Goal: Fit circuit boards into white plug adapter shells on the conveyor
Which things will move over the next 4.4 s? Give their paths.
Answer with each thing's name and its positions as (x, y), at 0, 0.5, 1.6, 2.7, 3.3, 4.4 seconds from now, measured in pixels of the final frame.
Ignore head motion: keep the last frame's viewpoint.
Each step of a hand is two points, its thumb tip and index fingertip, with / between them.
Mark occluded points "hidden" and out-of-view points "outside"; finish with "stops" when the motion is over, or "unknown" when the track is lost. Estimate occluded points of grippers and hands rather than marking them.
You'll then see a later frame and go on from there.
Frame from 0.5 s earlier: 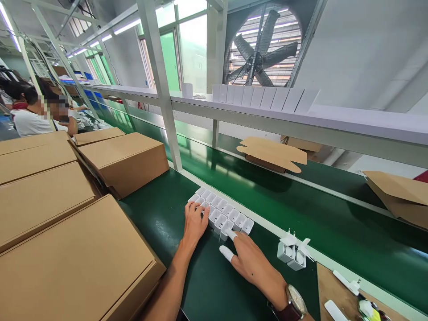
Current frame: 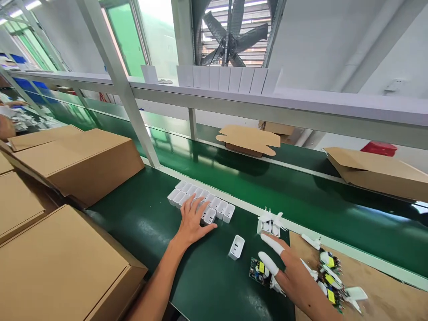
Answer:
white plug adapter shell: (237, 247) (237, 247) (243, 256) stops
circuit board with white plug cap: (259, 271) (261, 272) (265, 255) (255, 257) stops
left hand: (214, 223)/(210, 204) (236, 261)/(244, 226) (249, 276)/(251, 244) (251, 264)/(254, 245) stops
right hand: (265, 254)/(259, 233) (270, 287)/(260, 261) (273, 271)/(273, 248) (261, 272)/(257, 243) stops

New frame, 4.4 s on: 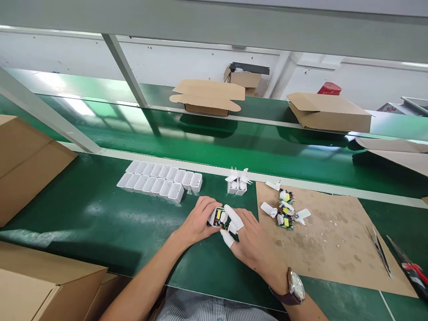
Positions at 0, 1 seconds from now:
circuit board with white plug cap: (221, 218) (218, 206)
left hand: (223, 223)/(224, 206) (215, 211)/(211, 186)

